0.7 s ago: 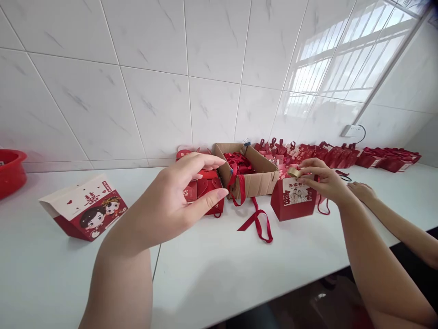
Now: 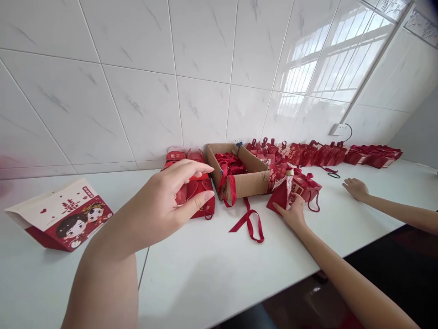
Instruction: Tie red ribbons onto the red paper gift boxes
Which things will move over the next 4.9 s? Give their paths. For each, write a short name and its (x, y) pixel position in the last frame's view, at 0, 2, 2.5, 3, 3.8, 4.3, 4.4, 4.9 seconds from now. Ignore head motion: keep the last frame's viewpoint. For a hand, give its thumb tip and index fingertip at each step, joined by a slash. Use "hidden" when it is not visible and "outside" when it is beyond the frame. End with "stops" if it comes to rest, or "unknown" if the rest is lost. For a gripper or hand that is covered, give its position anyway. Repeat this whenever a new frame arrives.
red gift box with gold loop handle: (283, 195) (291, 179) stops
red and white gift box with cartoon couple: (63, 218) hidden (195, 234) (196, 241) stops
right hand: (274, 203)/(289, 194) (257, 192)/(246, 187) (258, 201)/(252, 203) (242, 194)/(250, 195) (242, 204)/(236, 206) (235, 197)/(242, 198) (234, 201)/(243, 202) (231, 195)/(236, 201)

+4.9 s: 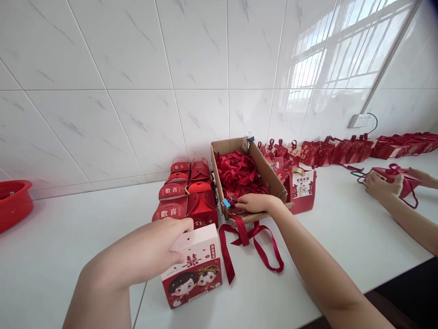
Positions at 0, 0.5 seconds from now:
right hand: (234, 207)/(242, 213) (235, 179)/(248, 198)

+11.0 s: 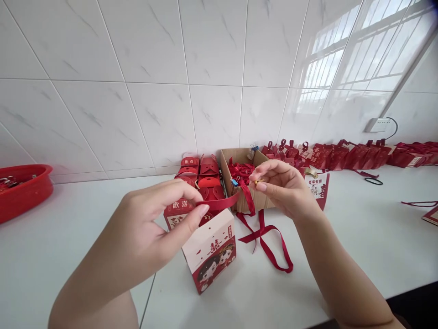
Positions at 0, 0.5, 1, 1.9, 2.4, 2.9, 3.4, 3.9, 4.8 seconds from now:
short red ribbon strip: (218, 204) (217, 189) (229, 193) (233, 206) (232, 205) (237, 207) (239, 212) (242, 198) (243, 198)
small gold fastener pin: (255, 183) (267, 203) (252, 218) (246, 218) (246, 209) hidden hidden hidden (239, 203)
left hand: (199, 208)/(199, 210) (205, 194)/(202, 195) (210, 196)/(209, 200) (222, 205)/(220, 211) (227, 206)/(217, 212) (237, 210)/(233, 215) (241, 212)/(238, 219) (235, 196)/(230, 204) (236, 198)/(238, 208)
right hand: (257, 186)/(258, 174) (261, 210)/(269, 189) (252, 229)/(251, 207) (248, 228)/(245, 215) (247, 215)/(236, 205) (244, 212)/(240, 208) (247, 219)/(245, 215) (261, 210)/(259, 197) (246, 214)/(242, 219)

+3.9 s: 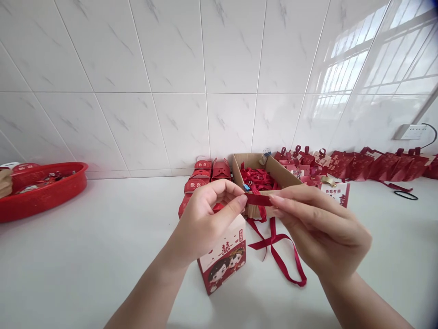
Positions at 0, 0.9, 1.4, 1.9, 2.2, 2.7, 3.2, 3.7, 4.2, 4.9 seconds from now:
short red ribbon strip: (257, 199) (258, 200) (257, 202) (261, 198) (268, 201) (248, 204) (230, 185) (246, 192) (250, 193) (247, 196)
small gold fastener pin: hidden (254, 203) (268, 190) (281, 178) (278, 179) (274, 181) (270, 184) (261, 197) (257, 202) (252, 200)
left hand: (250, 197)/(245, 204) (251, 199)/(253, 209) (260, 206)/(254, 211) (253, 198)/(251, 209) (255, 211)/(256, 217) (262, 213)/(262, 219) (235, 186)/(235, 199) (248, 196)/(251, 212) (248, 201)/(250, 222) (245, 200)/(247, 214)
right hand: (276, 212)/(275, 198) (261, 215)/(258, 219) (263, 213)/(257, 222) (284, 180)/(285, 180) (284, 175)/(286, 176) (254, 193)/(254, 192) (274, 182)/(276, 182) (262, 201)/(264, 196) (259, 207)/(259, 203) (256, 203)/(257, 202)

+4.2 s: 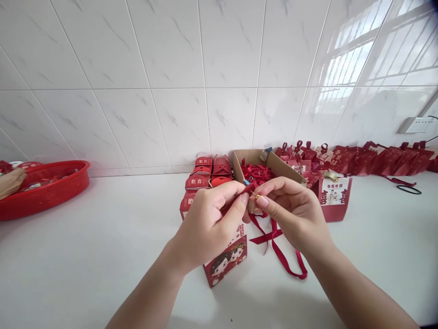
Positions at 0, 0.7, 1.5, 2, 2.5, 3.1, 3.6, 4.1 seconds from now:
short red ribbon strip: (250, 188) (247, 192) (237, 186) (242, 193) (243, 199) stops
small gold fastener pin: (257, 196) (252, 195) (242, 200) (247, 191) (248, 196) (248, 202) hidden hidden
left hand: (248, 196)/(250, 217) (245, 195)/(247, 209) (238, 190)/(241, 193) (241, 195)/(246, 198) (242, 202)/(242, 206) stops
right hand: (259, 201)/(259, 197) (256, 197)/(257, 197) (246, 204)/(243, 200) (252, 192)/(248, 197) (248, 203)/(246, 205) (244, 212)/(246, 205) (241, 208)/(248, 206) (242, 205)/(248, 205)

